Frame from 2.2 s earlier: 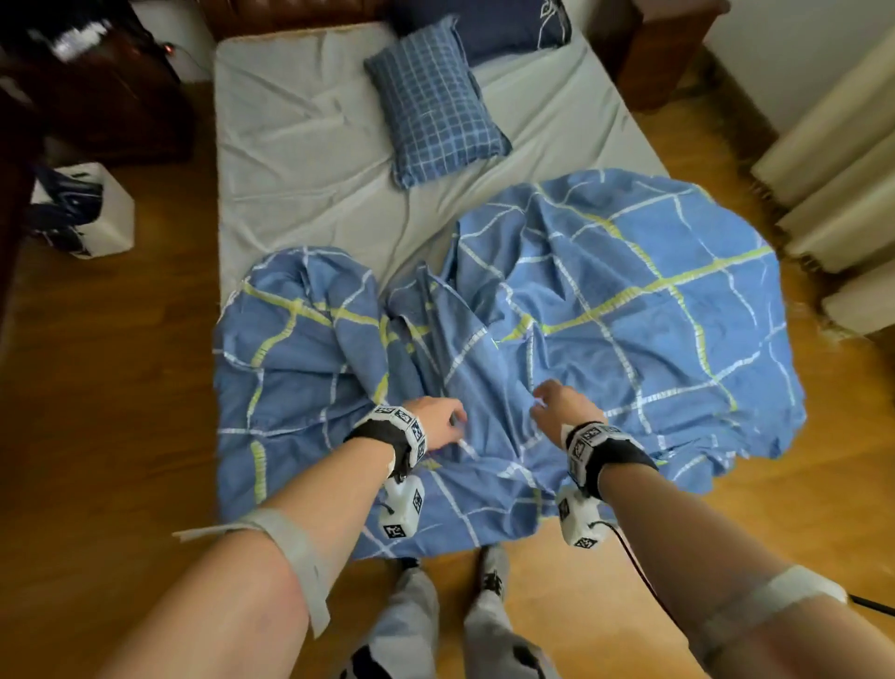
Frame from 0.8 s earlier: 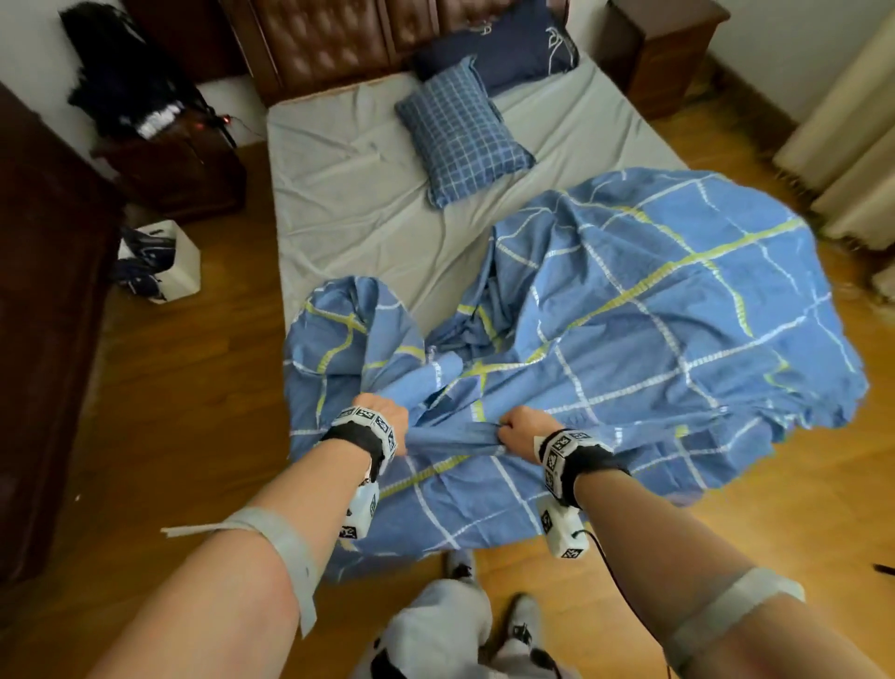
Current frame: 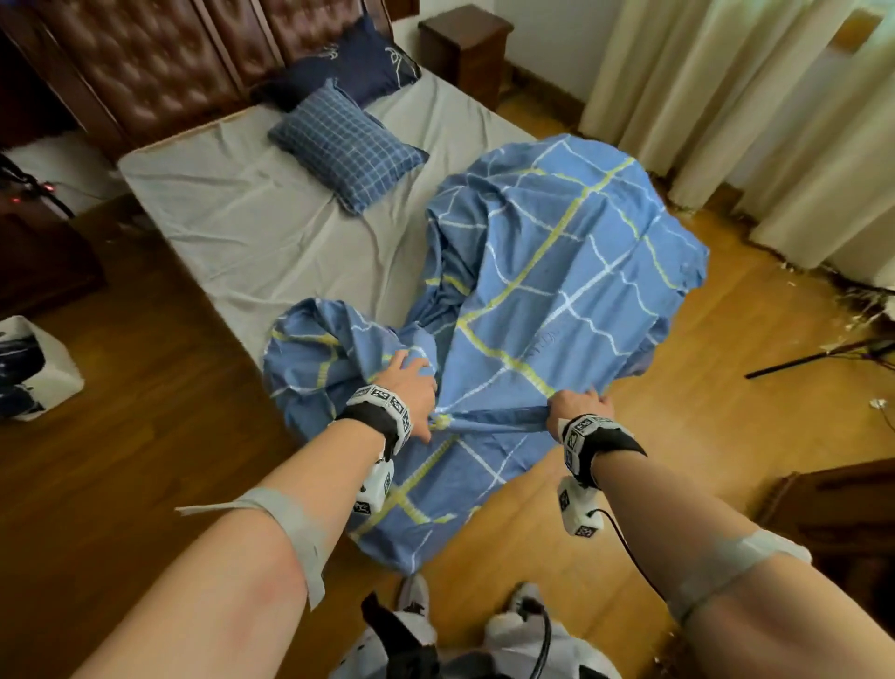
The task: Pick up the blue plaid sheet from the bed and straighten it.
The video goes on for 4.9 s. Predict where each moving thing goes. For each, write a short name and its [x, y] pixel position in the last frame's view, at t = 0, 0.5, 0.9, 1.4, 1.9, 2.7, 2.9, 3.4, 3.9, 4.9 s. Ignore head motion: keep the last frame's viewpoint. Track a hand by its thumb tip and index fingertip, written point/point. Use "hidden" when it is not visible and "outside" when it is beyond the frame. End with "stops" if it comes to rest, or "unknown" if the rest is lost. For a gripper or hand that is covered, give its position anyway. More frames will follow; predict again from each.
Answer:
blue plaid sheet: [496, 322] [506, 351] [474, 354] [464, 383] [449, 447] [462, 448] [443, 415] [404, 298] [385, 303] [236, 285]
left hand: [431, 436]/[413, 415] [446, 494]/[432, 478] [412, 491]/[405, 472] [380, 539]/[369, 514] [395, 643]/[417, 612] [379, 597]/[400, 578] [325, 505]/[346, 485] [266, 338]/[284, 320] [279, 370]/[308, 358] [92, 312]/[114, 302]
right hand: [562, 417]/[557, 416] [519, 464]/[522, 468] [487, 491]/[489, 501] [563, 616]/[571, 635] [425, 633]/[429, 643] [465, 666]/[495, 675] [410, 577]/[423, 582] [301, 370]/[330, 365] [291, 391]/[298, 394] [164, 394]/[169, 385]

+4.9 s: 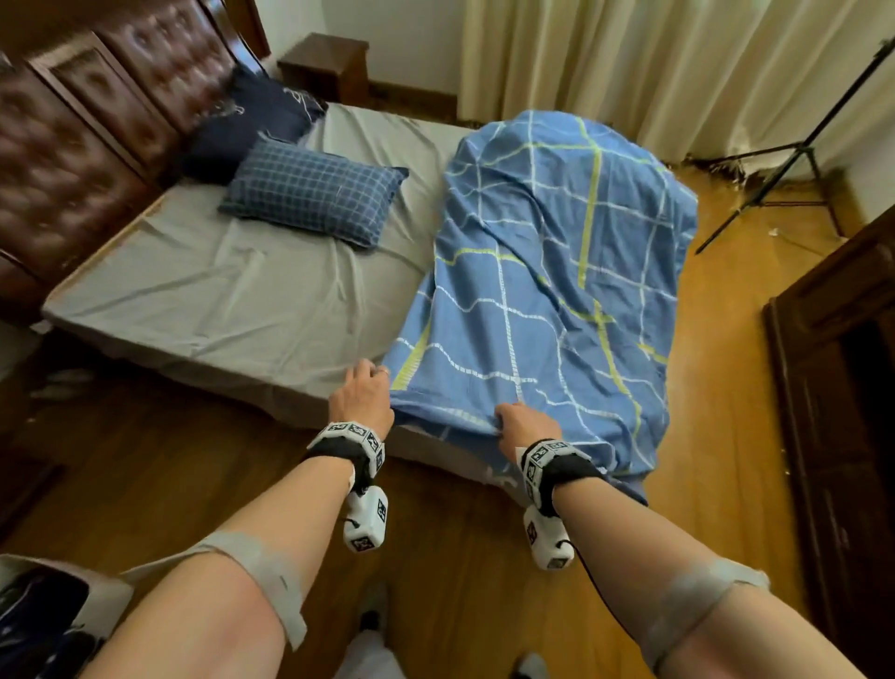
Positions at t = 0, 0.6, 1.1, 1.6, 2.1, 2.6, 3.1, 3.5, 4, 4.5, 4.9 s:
blue plaid sheet: [552, 287] [480, 300] [455, 303] [534, 303] [534, 303] [534, 303] [534, 303] [534, 303] [548, 356] [559, 359] [548, 335]
left hand: [375, 401]/[383, 382] [279, 422]/[289, 413] [245, 423]/[252, 412] [362, 403]/[371, 381] [627, 493]/[628, 481] [707, 518]/[701, 493] [697, 492]/[691, 470] [646, 511]/[645, 471] [644, 510]/[644, 473] [691, 536]/[678, 500] [668, 460]/[670, 469]
right hand: [509, 433]/[499, 426] [411, 475]/[411, 470] [368, 477]/[380, 460] [420, 476]/[449, 459] [690, 594]/[702, 582] [780, 582]/[796, 564] [734, 538]/[728, 537] [642, 502]/[647, 503] [659, 514]/[674, 519] [689, 519]/[694, 504] [712, 509]/[714, 505]

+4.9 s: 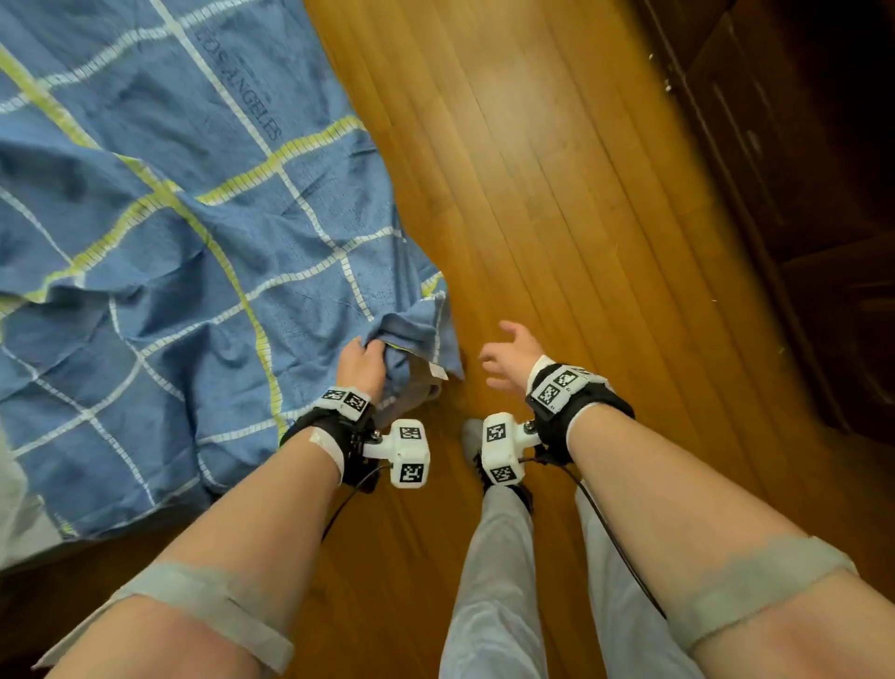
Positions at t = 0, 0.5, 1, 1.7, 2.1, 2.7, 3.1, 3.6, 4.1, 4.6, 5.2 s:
blue plaid sheet: [189, 231] [134, 226] [114, 203] [26, 163] outside outside outside outside outside outside outside
left hand: [376, 343]/[386, 353] [322, 327]/[335, 364] [410, 316]/[417, 341] [550, 328]/[543, 274] [282, 367]/[319, 328] outside outside outside unknown
right hand: [478, 356]/[500, 324] [392, 338]/[400, 347] [515, 336]/[524, 344] [570, 284]/[552, 291] [320, 212]/[289, 193] unknown

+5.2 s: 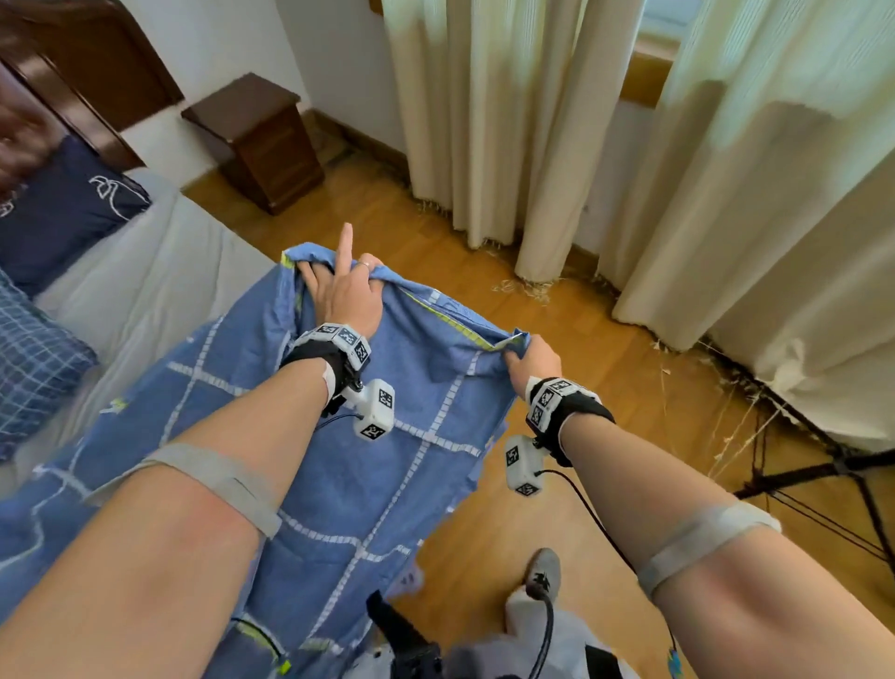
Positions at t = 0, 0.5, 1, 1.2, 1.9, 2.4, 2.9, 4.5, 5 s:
blue plaid sheet: [336, 462] [279, 424] [279, 424] [279, 424] [279, 424] [279, 424] [241, 442] [257, 429] [280, 443]
left hand: [375, 272]/[379, 274] [452, 312]/[453, 284] [400, 246]/[398, 245] [368, 257]/[360, 259] [261, 413]/[252, 461] [250, 525]/[290, 583] [174, 503]/[172, 532] [280, 219]/[285, 227] [331, 199]/[331, 210]
right hand: [510, 350]/[520, 349] [539, 329]/[550, 320] [453, 236]/[453, 237] [417, 228]/[402, 224] [273, 318]/[247, 325] [274, 447]/[224, 470] [200, 436]/[169, 450] [240, 186]/[239, 178] [309, 183]/[296, 192]

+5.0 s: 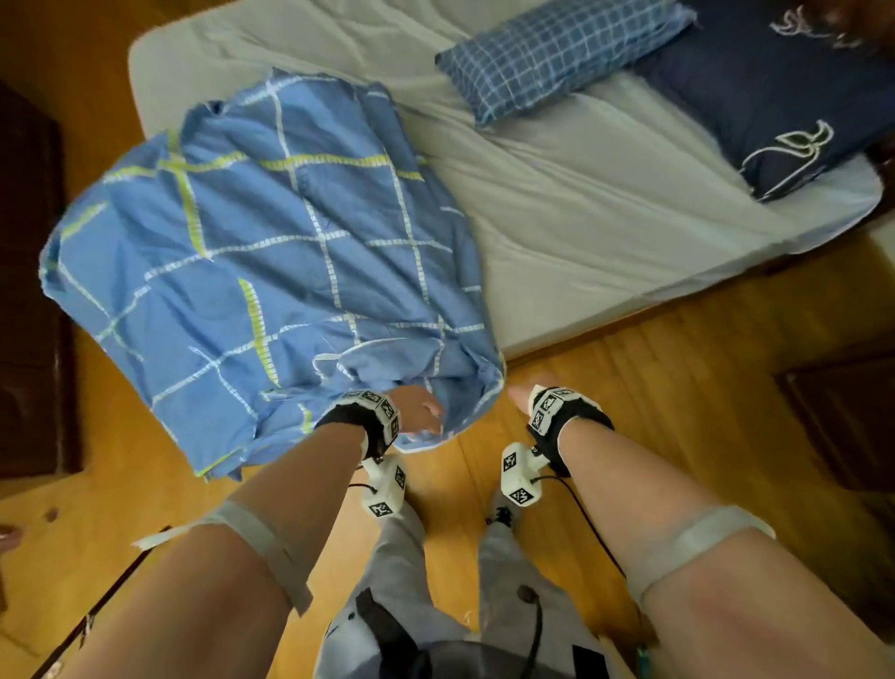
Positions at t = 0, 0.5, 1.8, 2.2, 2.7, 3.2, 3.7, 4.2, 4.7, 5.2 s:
left hand: [432, 424]/[438, 418] [337, 302]/[346, 296] [427, 265]/[419, 259] [324, 316]/[316, 308] outside outside outside outside [30, 112]/[62, 118] [91, 192]/[103, 189]
right hand: [519, 409]/[534, 384] [430, 274]/[448, 285] [467, 218]/[479, 210] [366, 260]/[375, 244] [40, 422]/[46, 377] outside outside outside/[4, 128] [43, 170]/[80, 184] [45, 207]/[47, 215]

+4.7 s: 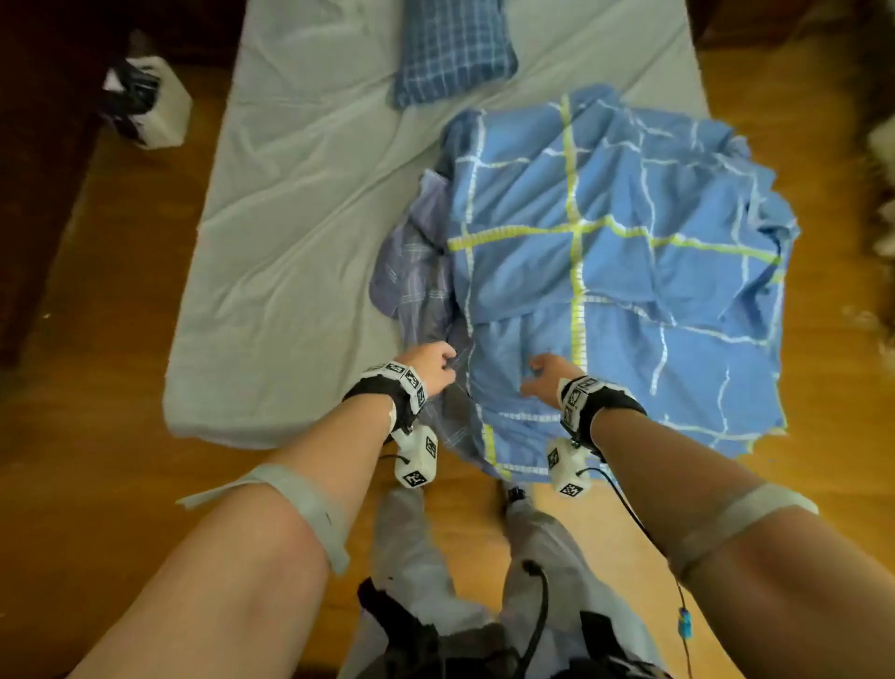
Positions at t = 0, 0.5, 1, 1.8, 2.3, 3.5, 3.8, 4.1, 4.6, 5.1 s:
blue plaid sheet: [608, 280] [566, 299] [589, 296] [594, 233] [508, 256] [172, 209] [170, 204] [169, 132] [103, 82] [62, 92]
left hand: [454, 372]/[454, 355] [498, 403]/[480, 403] [533, 450]/[525, 440] [507, 264]/[517, 264] [345, 283]/[356, 218] outside outside outside [33, 7]/[70, 34] outside
right hand: [520, 393]/[532, 372] [499, 464]/[503, 471] [478, 465]/[555, 424] [588, 430]/[597, 404] [430, 477]/[426, 464] outside outside outside outside outside

